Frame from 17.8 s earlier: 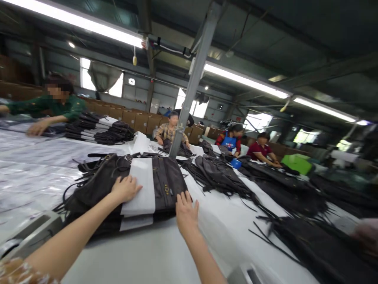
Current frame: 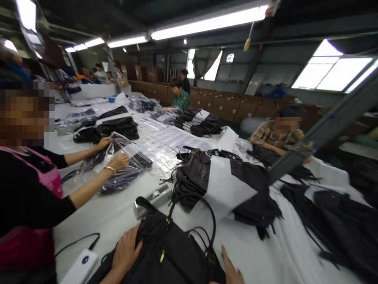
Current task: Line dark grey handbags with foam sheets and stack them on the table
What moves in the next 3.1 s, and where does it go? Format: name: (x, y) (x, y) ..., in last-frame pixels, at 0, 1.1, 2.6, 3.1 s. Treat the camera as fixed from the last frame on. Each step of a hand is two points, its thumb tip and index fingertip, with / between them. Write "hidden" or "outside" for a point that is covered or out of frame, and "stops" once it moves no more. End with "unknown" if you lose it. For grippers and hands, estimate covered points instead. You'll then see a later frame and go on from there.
dark grey handbag with a gold zip: (167, 259) outside (190, 283) outside
left hand: (137, 240)/(138, 226) (138, 233)/(134, 231) (198, 216)/(192, 207) (204, 232)/(197, 211)

